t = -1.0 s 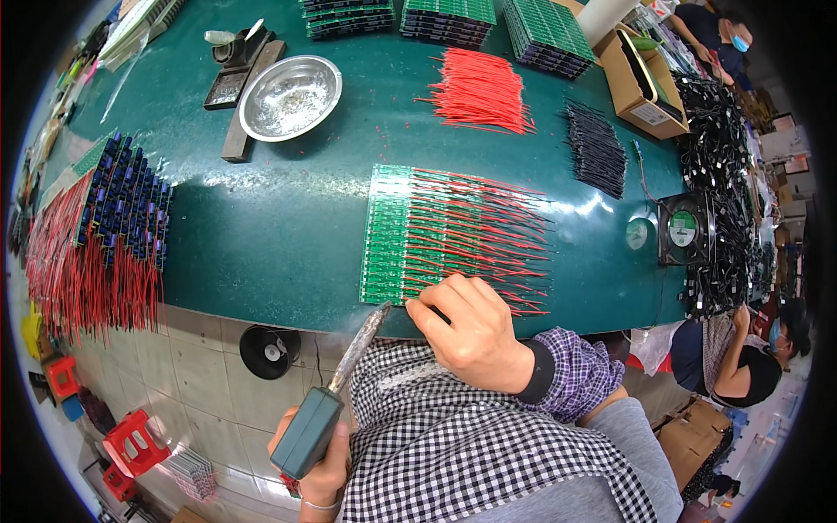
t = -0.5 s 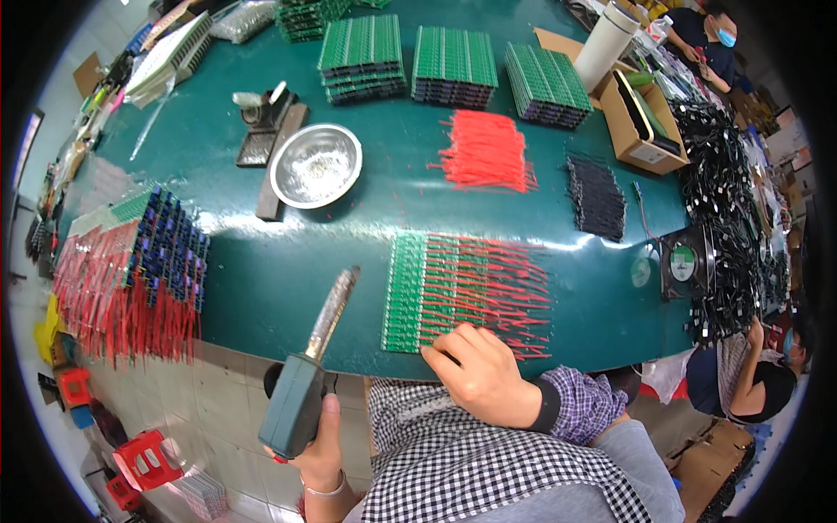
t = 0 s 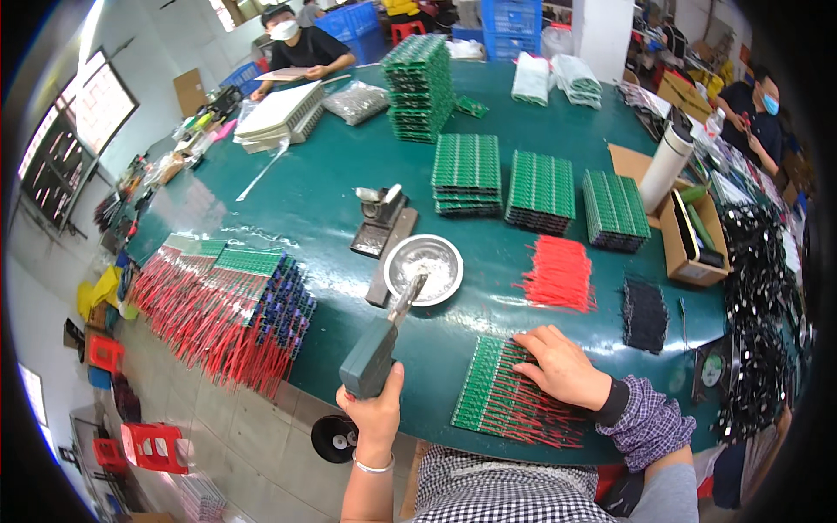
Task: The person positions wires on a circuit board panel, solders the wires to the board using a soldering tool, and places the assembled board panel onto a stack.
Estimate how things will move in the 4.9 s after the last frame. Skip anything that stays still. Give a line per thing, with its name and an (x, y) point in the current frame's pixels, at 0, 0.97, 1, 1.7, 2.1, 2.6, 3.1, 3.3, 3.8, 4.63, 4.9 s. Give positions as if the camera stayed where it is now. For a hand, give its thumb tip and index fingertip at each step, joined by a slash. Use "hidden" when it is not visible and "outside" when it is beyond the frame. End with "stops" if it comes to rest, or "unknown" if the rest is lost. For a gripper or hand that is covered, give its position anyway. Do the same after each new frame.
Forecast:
teal soldering gun: (374, 348) (286, 448) (283, 451) (293, 453) (295, 467) (311, 490) (292, 448) (285, 407) (336, 291) (341, 299) (341, 299)
green circuit board panel with red wires: (507, 390) (439, 365) (427, 361) (350, 339) (350, 342) (352, 341) (354, 342) (378, 364) (524, 380) (530, 355) (530, 355)
left hand: (397, 366)/(379, 358) (318, 451)/(296, 445) (314, 454)/(292, 448) (327, 455)/(303, 446) (320, 468)/(295, 461) (332, 473)/(332, 463) (327, 451)/(302, 439) (320, 421)/(291, 403) (353, 288)/(355, 290) (311, 347)/(308, 332) (321, 352)/(321, 346)
right hand: (521, 369)/(520, 338) (461, 338)/(455, 324) (449, 333)/(444, 319) (372, 335)/(377, 319) (370, 338)/(387, 318) (364, 340)/(378, 320) (370, 339)/(383, 322) (396, 361)/(403, 341) (551, 372)/(550, 348) (337, 331)/(331, 317) (285, 321)/(290, 325)

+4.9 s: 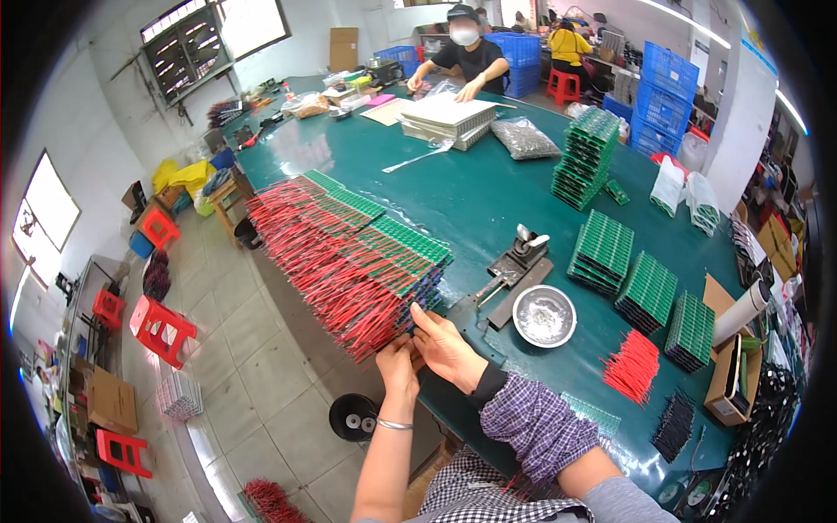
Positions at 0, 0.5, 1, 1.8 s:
stack of wired circuit board panels: (387, 281) (388, 277) (386, 275) (349, 239)
left hand: (411, 343)/(413, 338) (401, 330)/(400, 324) (396, 329)/(389, 320) (348, 285)/(350, 277)
right hand: (414, 306)/(404, 309) (419, 293)/(407, 291) (400, 294)/(405, 287) (355, 247)/(361, 250)

